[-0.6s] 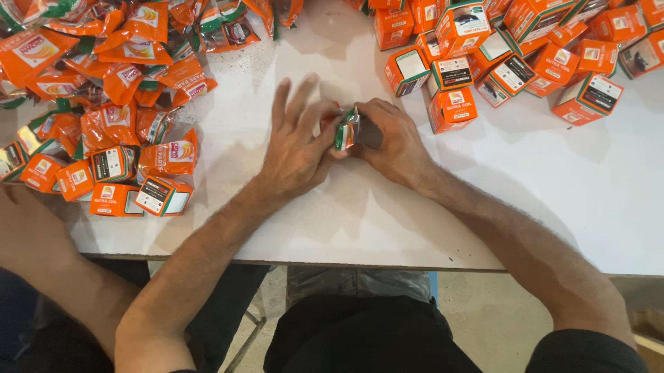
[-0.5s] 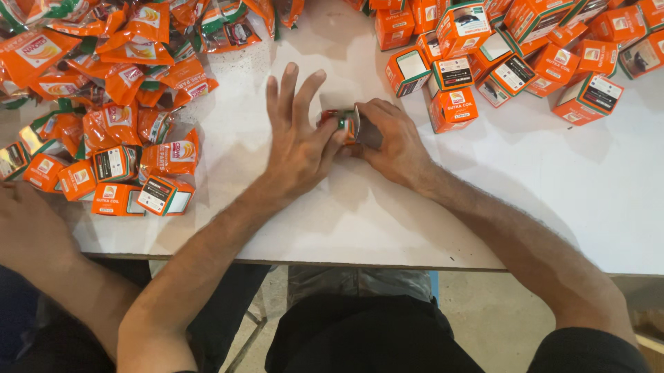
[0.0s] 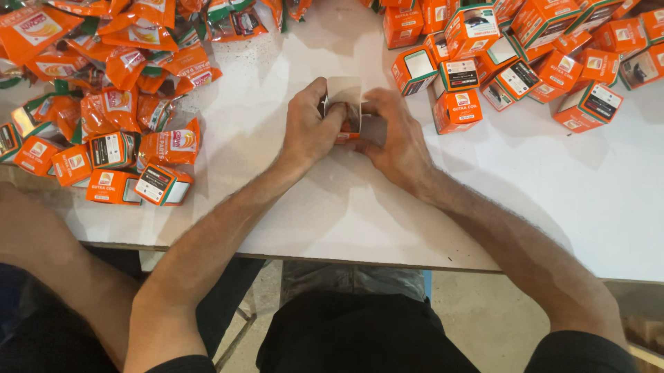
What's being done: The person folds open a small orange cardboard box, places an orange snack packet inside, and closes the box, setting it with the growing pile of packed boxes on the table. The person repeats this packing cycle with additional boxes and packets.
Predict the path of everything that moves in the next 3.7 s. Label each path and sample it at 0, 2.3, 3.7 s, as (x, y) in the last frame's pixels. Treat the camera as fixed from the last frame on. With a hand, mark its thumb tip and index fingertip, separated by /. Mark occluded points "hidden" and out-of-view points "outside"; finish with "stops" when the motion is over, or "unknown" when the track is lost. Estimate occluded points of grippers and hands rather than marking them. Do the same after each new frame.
small orange cardboard box: (343, 120) (409, 32) (409, 32)
orange snack packet: (190, 69) (190, 69) (339, 124)
right hand: (349, 148)/(363, 99) (336, 140)/(349, 79) (343, 154)/(346, 108)

